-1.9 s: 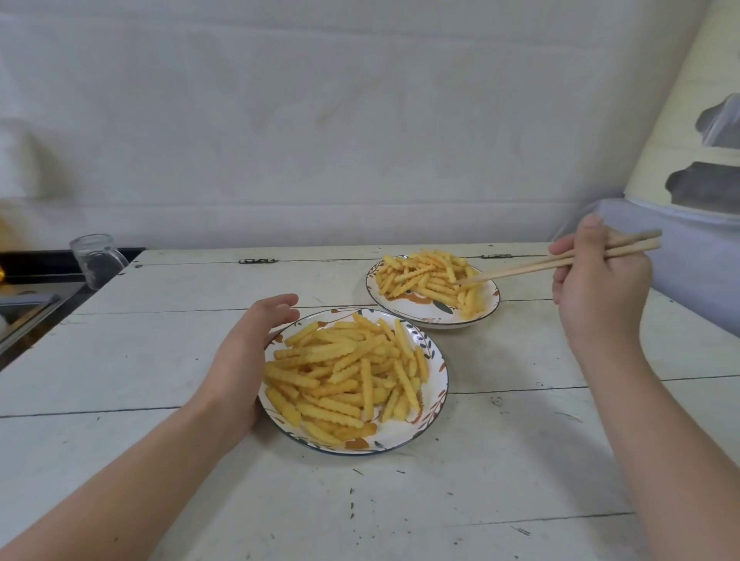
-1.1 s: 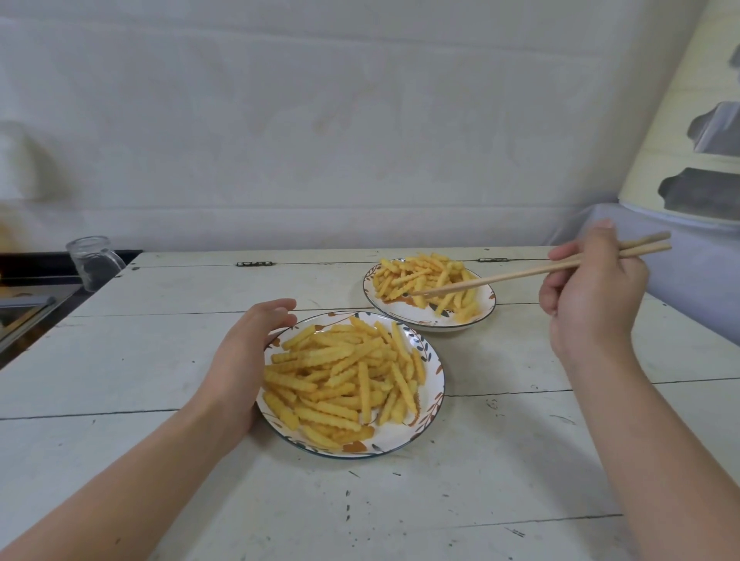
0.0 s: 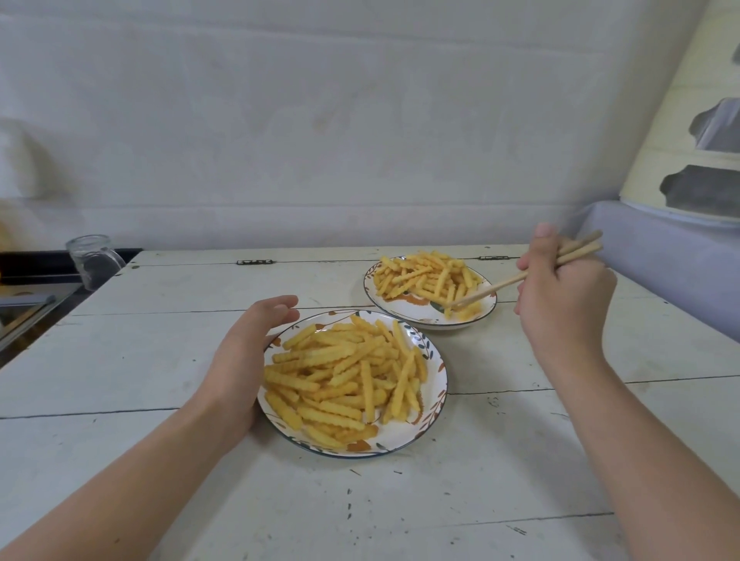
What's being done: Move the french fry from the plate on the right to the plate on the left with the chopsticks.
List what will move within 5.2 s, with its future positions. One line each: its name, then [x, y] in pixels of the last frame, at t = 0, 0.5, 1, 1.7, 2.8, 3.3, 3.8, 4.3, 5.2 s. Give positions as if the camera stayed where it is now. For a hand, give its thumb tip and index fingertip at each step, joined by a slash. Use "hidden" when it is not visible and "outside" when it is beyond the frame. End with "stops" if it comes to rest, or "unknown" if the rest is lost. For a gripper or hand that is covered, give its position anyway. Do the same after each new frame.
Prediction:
pair of wooden chopsticks: [526, 275] [519, 285] [506, 271] [508, 264] [504, 270] [524, 272] [530, 262] [502, 270] [525, 262]
crinkle-cut french fry: [450, 302] [411, 352] [392, 377] [392, 377] [392, 377] [392, 377] [392, 377] [392, 377] hidden
crinkle-cut french fry: hidden hidden hidden [406, 285] [401, 372] stops
crinkle-cut french fry: hidden hidden hidden hidden [441, 284] [399, 328] [410, 360] stops
right hand: [548, 221]/[518, 267] [582, 209]/[546, 261] [535, 227]/[503, 263] [540, 241]/[518, 259] [525, 233]/[499, 269] [572, 219]/[550, 257] [558, 224]/[529, 255] [522, 230]/[495, 264] [567, 223]/[532, 253]

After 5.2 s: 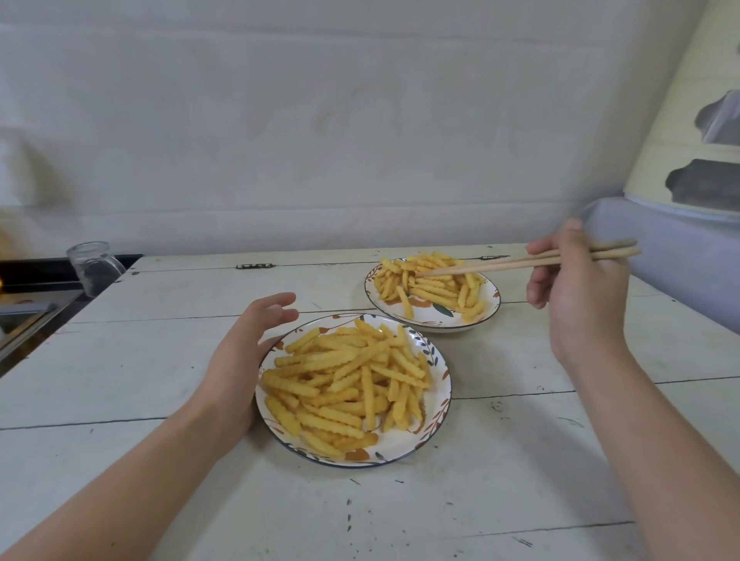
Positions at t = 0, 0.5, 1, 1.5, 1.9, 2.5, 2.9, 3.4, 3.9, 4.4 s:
pair of wooden chopsticks: [527, 263] [495, 278] [511, 269] [519, 277] [520, 277] [513, 272] [517, 265] [462, 284] [506, 273] [507, 272]
crinkle-cut french fry: [432, 297] [432, 297] [432, 297] [433, 298] [434, 299] [389, 301] [365, 335] stops
crinkle-cut french fry: hidden hidden hidden hidden hidden hidden hidden [393, 292] [377, 308] hidden
right hand: [570, 222]/[534, 254] [528, 230]/[491, 271] [554, 224]/[519, 260] [548, 228]/[513, 267] [546, 227]/[513, 265] [583, 214]/[530, 259] [572, 221]/[528, 256] [479, 245]/[454, 283] [566, 216]/[530, 259] [543, 234]/[506, 265]

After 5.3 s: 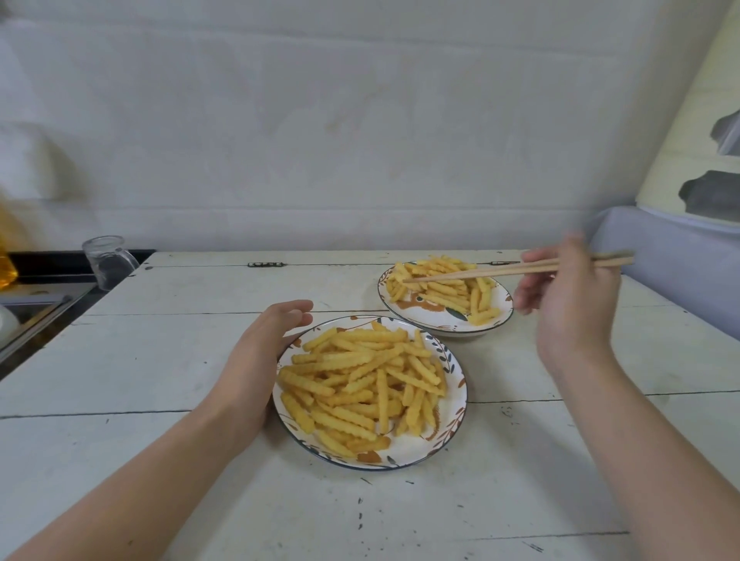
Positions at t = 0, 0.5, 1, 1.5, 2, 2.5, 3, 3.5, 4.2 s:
pair of wooden chopsticks: [520, 270] [527, 268] [473, 283] [513, 277] [511, 274] [521, 267] [472, 284] [482, 285] [518, 265]
crinkle-cut french fry: [404, 281] [370, 345] [370, 345] [370, 345] [370, 345] hidden hidden hidden hidden
right hand: [571, 235]/[526, 262] [570, 234]/[540, 257] [499, 248]/[472, 278] [561, 243]/[520, 269] [571, 230]/[518, 265] [567, 234]/[533, 258] [490, 255]/[466, 280] [501, 248]/[474, 280] [562, 229]/[530, 256]

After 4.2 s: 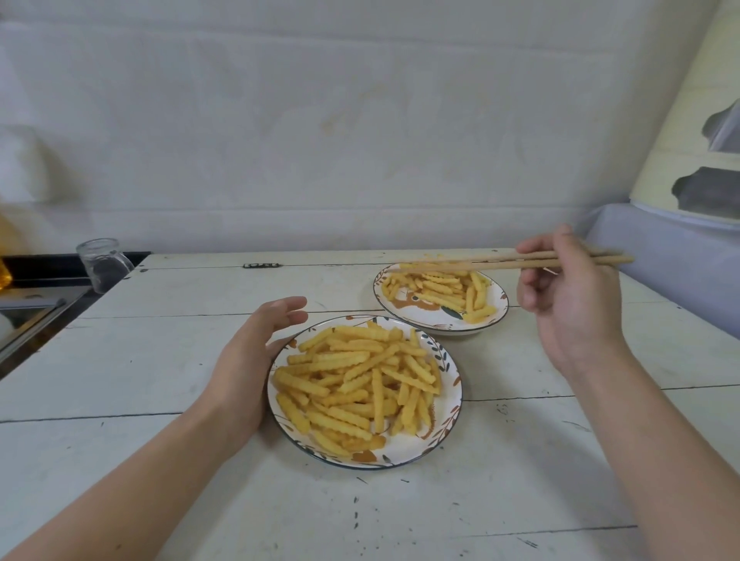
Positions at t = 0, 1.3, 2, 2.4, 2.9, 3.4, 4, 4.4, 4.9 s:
pair of wooden chopsticks: [511, 263] [553, 266] [519, 259] [535, 271] [514, 278] [503, 273] [482, 269] [488, 273] [510, 266]
crinkle-cut french fry: hidden [475, 286] [349, 343] stops
crinkle-cut french fry: hidden hidden hidden [481, 293] [481, 292] [367, 296] hidden hidden hidden
crinkle-cut french fry: hidden hidden hidden hidden hidden hidden hidden [407, 299] [394, 314]
left hand: [288, 310]/[310, 300] [287, 310]/[312, 302] [284, 310]/[311, 302] [284, 310]/[311, 301] [283, 309]/[310, 301] [286, 309]/[312, 302] [265, 303]/[293, 303] [266, 309]/[287, 310] [276, 318]/[296, 316]
right hand: [555, 227]/[523, 254] [589, 225]/[541, 261] [570, 228]/[532, 254] [562, 235]/[536, 276] [514, 245]/[521, 290] [568, 220]/[527, 261] [522, 233]/[491, 261] [513, 227]/[485, 265] [550, 231]/[532, 255]

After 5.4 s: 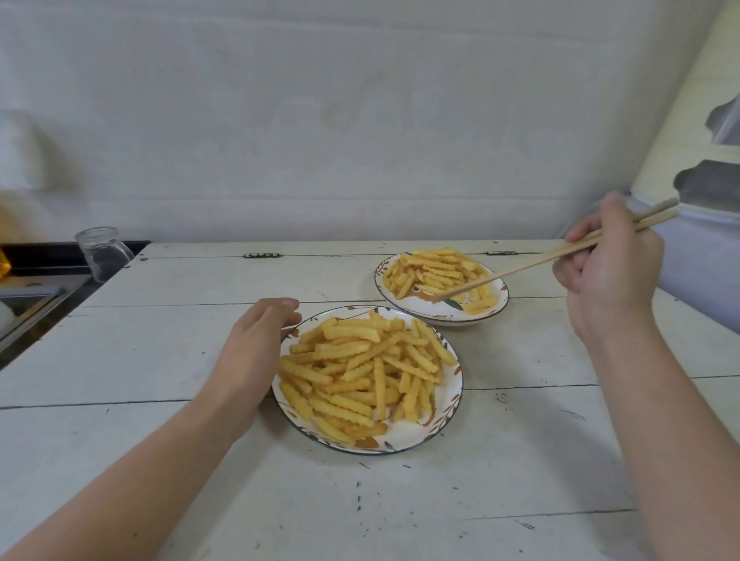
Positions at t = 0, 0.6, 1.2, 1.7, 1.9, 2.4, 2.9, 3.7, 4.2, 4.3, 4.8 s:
pair of wooden chopsticks: [555, 254] [555, 251] [531, 262] [492, 299] [501, 237] [547, 255] [564, 255] [484, 271] [511, 296] [492, 302] [522, 264]
crinkle-cut french fry: [486, 290] [488, 288] [409, 315] [385, 430] stops
crinkle-cut french fry: hidden hidden hidden hidden hidden [442, 293] [442, 293] [435, 295] [403, 379] [389, 401] [384, 414]
right hand: [606, 198]/[582, 239] [590, 201]/[564, 256] [598, 197]/[566, 239] [533, 210]/[516, 257] [570, 199]/[534, 233] [580, 202]/[543, 248] [614, 184]/[566, 245] [515, 220]/[484, 261] [568, 196]/[543, 251] [539, 206]/[518, 263] [555, 214]/[521, 253]

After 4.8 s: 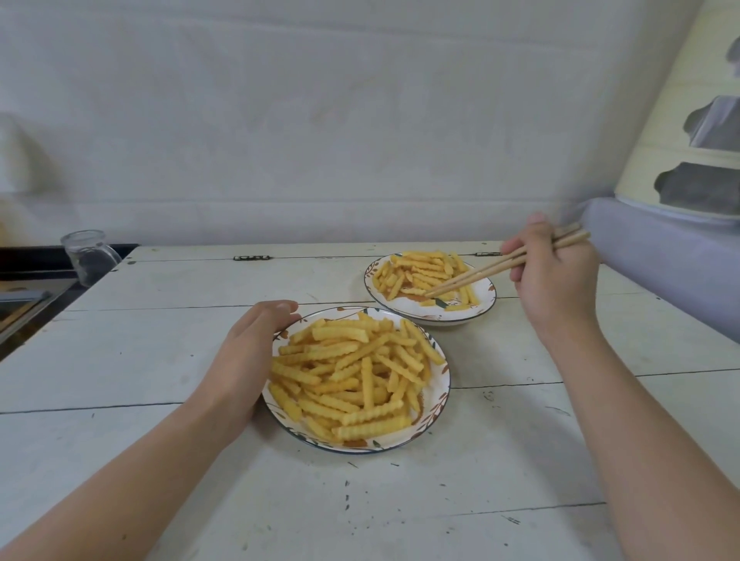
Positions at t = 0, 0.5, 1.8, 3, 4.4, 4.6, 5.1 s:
pair of wooden chopsticks: [506, 264] [517, 257] [534, 265] [526, 262] [541, 257] [524, 266] [514, 249]
crinkle-cut french fry: hidden hidden hidden [464, 293] [450, 301] [450, 301] [386, 290]
right hand: [537, 215]/[505, 253] [589, 199]/[544, 243] [589, 199]/[542, 247] [558, 213]/[533, 258] [585, 207]/[544, 246] [563, 209]/[539, 252] [564, 203]/[551, 235]

